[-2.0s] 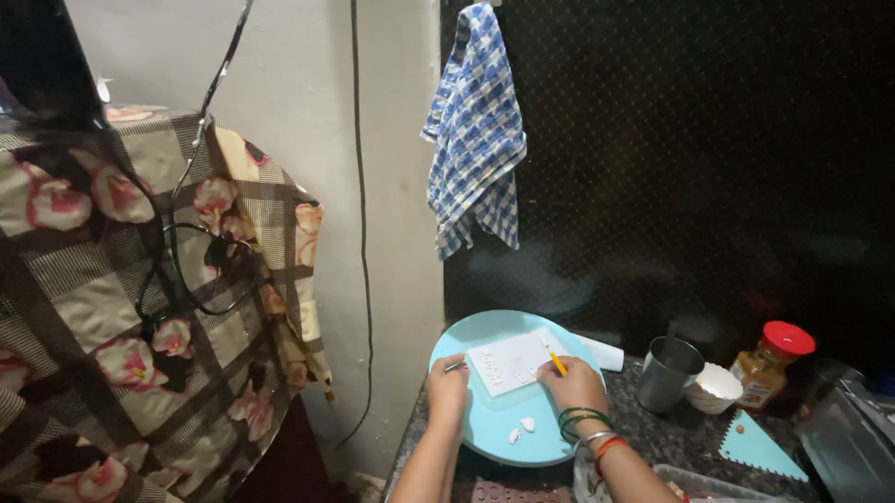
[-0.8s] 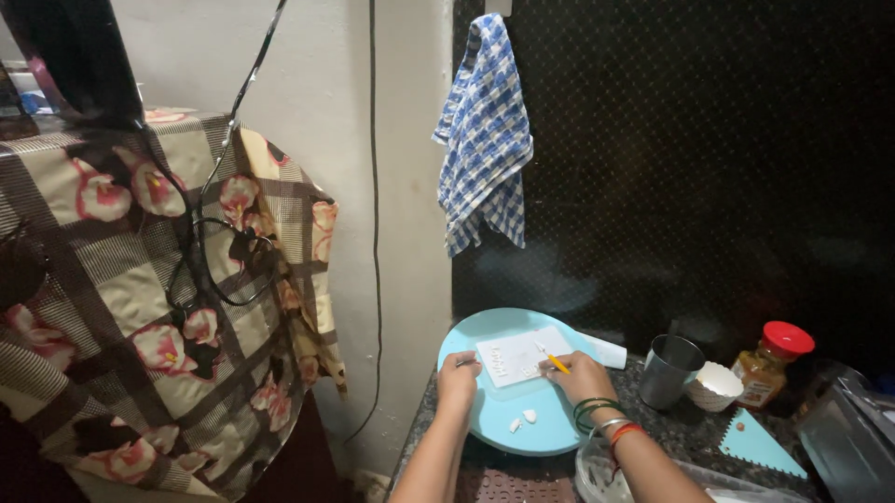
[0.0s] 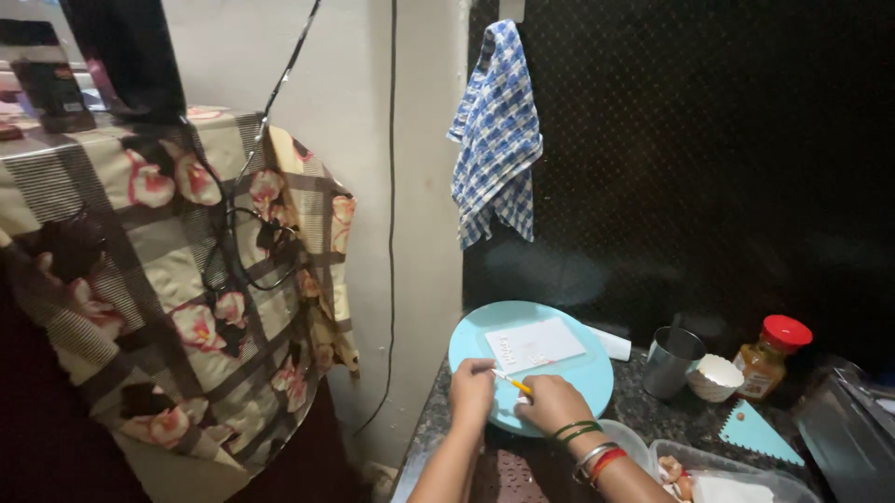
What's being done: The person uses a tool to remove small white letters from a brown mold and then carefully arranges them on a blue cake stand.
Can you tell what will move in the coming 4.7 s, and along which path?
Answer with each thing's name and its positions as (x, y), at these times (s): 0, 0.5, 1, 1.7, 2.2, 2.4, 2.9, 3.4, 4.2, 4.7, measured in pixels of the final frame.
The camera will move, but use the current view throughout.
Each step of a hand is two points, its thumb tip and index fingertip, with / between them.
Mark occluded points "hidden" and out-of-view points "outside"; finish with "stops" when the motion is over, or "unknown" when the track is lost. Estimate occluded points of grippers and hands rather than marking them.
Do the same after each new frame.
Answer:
yellow-handled craft knife: (520, 387) (563, 415) (571, 436) (570, 436) (583, 420) (589, 420) (591, 436) (641, 424) (617, 443) (601, 452)
white fondant lump: (533, 402) (531, 415) (534, 440) (540, 430) (542, 420) (551, 420) (563, 426) (587, 407) hidden hidden
left hand: (489, 373)/(489, 363) (526, 409)/(540, 417) (536, 432)/(538, 442) (538, 421)/(551, 430) (540, 419)/(545, 429) (543, 416)/(555, 425) (555, 422)/(558, 429) (481, 400)/(491, 395) (466, 433)/(459, 444) (453, 437)/(461, 433)
right hand: (518, 410)/(528, 402) (541, 411)/(546, 404) (544, 454)/(548, 441) (545, 453)/(544, 435) (547, 440)/(545, 420) (553, 432)/(554, 415) (570, 440)/(573, 421) (611, 410)/(589, 413) (617, 464)/(625, 464) (619, 478)/(617, 463)

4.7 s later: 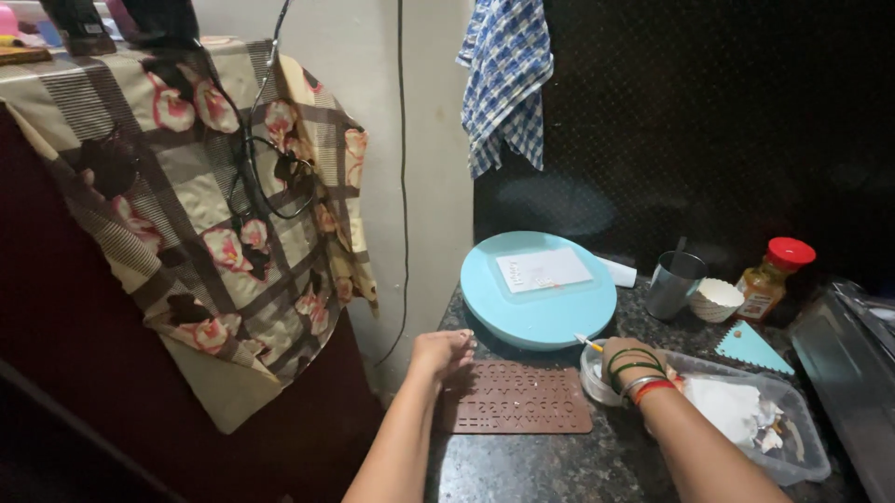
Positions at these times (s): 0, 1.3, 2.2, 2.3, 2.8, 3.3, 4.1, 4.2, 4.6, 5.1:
yellow-handled craft knife: (596, 347) (546, 311) (533, 347) (531, 348) (530, 368) (546, 369) hidden hidden hidden hidden
white fondant lump: hidden (518, 327) (527, 360) (525, 363) (514, 370) (523, 373) stops
left hand: (462, 336)/(469, 334) (514, 326)/(521, 331) (479, 368)/(472, 372) (474, 365)/(470, 369) (496, 361)/(487, 366) (506, 365)/(490, 361) (510, 360)/(489, 364) (509, 361)/(488, 364) (507, 370)/(488, 367) (495, 374)/(491, 370)
right hand: (611, 366)/(610, 356) (525, 325)/(527, 318) (526, 357)/(531, 351) (523, 363)/(527, 358) (536, 376)/(529, 366) (543, 378)/(538, 363) (550, 375)/(543, 369) stops

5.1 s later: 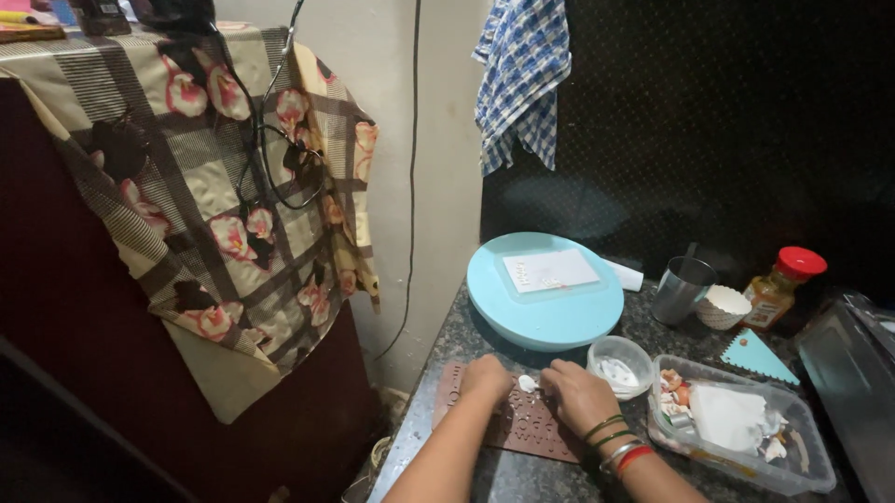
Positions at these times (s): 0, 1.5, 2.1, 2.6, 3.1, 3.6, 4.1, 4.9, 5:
yellow-handled craft knife: hidden hidden hidden hidden hidden (536, 371) (538, 377) (567, 370) (567, 369)
white fondant lump: (527, 383) (528, 381) (529, 382) (529, 380) (530, 382) (526, 379) (529, 384) (547, 384) (542, 383)
left hand: (500, 382)/(495, 378) (510, 380)/(494, 374) (508, 380)/(495, 374) (513, 381)/(496, 374) (508, 380)/(495, 374) (513, 381)/(497, 374) (511, 382)/(495, 374) (512, 370)/(493, 370) (509, 363)/(491, 370)
right hand: (552, 389)/(551, 388) (556, 386)/(554, 386) (555, 389)/(549, 385) (552, 390)/(548, 385) (558, 391)/(552, 385) (527, 381)/(533, 373) (528, 396)/(541, 384) (550, 381)/(548, 378) (542, 384)/(547, 378)

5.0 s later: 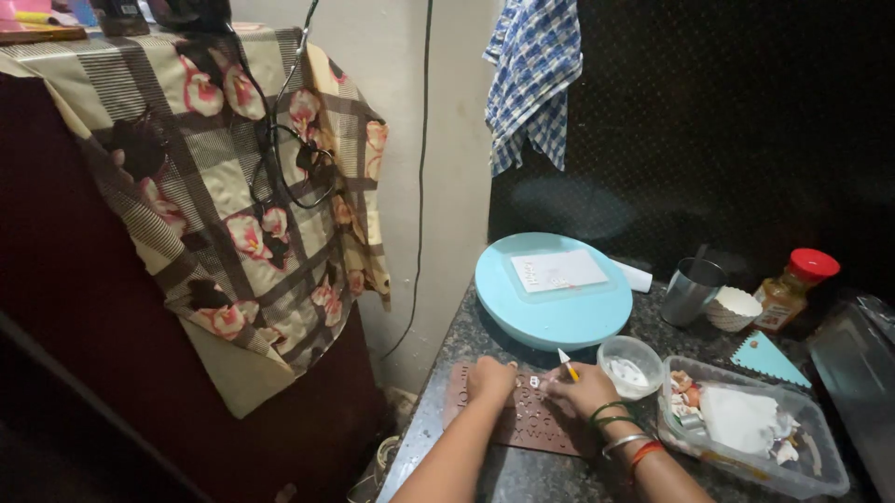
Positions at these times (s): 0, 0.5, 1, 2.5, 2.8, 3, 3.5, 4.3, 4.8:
yellow-handled craft knife: (572, 372) (570, 349) (559, 333) (525, 359) (552, 367) (535, 363) (544, 354) (531, 365) (541, 379)
white fondant lump: (547, 386) (540, 357) (539, 339) (508, 364) (517, 358) (514, 379) stops
left hand: (514, 364)/(496, 371) (520, 350)/(527, 358) (533, 337)/(541, 342) (499, 366)/(506, 372) (475, 363)/(475, 361) (476, 360)/(478, 363) (510, 382)/(512, 380) (495, 372)/(502, 383) (512, 378)/(494, 379)
right hand: (547, 386)/(552, 380) (552, 356)/(544, 354) (538, 351)/(537, 335) (507, 369)/(507, 364) (526, 358)/(519, 359) (514, 381)/(520, 382) (521, 377)/(520, 375) (518, 384)/(527, 373) (540, 393)/(538, 384)

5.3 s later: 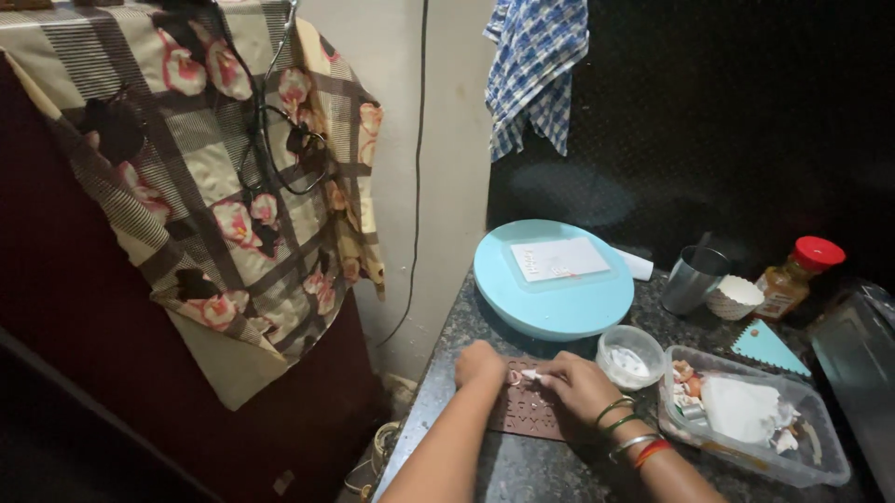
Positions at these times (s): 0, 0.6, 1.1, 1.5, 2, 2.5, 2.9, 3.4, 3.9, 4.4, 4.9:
yellow-handled craft knife: (540, 376) (569, 384) (562, 375) (562, 376) (563, 377) (564, 378) (562, 376) (564, 382) stops
left hand: (489, 357)/(485, 356) (500, 367)/(477, 363) (500, 397)/(485, 378) (501, 398)/(485, 377) (500, 388)/(484, 369) (502, 396)/(488, 379) (508, 396)/(486, 372) (500, 388)/(487, 369) (503, 390)/(485, 367) (503, 379)/(485, 364) (506, 399)/(485, 372)

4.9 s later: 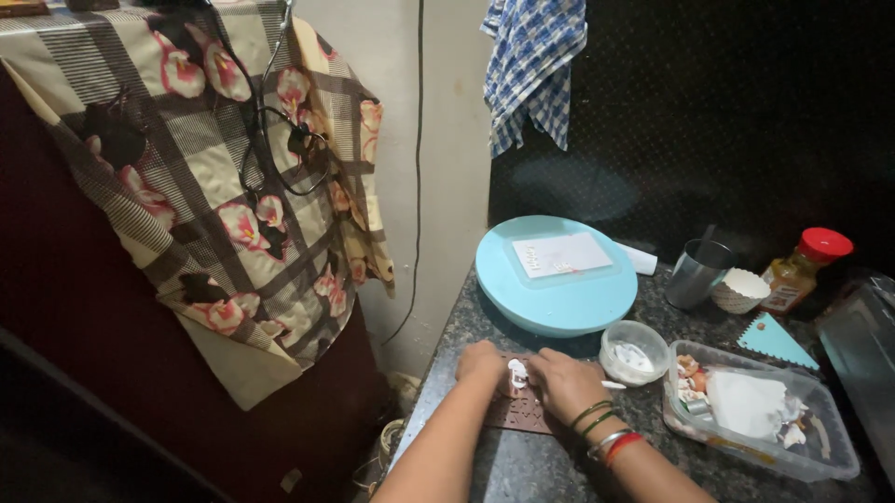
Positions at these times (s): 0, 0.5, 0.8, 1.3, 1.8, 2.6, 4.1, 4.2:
yellow-handled craft knife: (568, 377) (563, 368) (543, 343) (538, 356) (540, 356) (547, 330) (523, 364) (519, 367)
brown silicone letter mold: (523, 395) (523, 395) (523, 395) (523, 395) (523, 395) (523, 395) (538, 387) (539, 387)
white fondant lump: (517, 369) (516, 367) (520, 373) (518, 379) (518, 382) (513, 344) (500, 383) (497, 389)
left hand: (511, 393)/(489, 366) (504, 390)/(490, 376) (505, 398)/(490, 385) (503, 403)/(490, 393) (501, 401)/(492, 390) (509, 326)/(523, 332) (466, 373)/(450, 365) (468, 370)/(450, 364)
right hand: (538, 376)/(536, 369) (532, 367)/(534, 365) (535, 361)/(541, 352) (532, 371)/(533, 362) (528, 375)/(537, 358) (521, 341)/(522, 335) (501, 381)/(506, 379) (498, 385)/(506, 380)

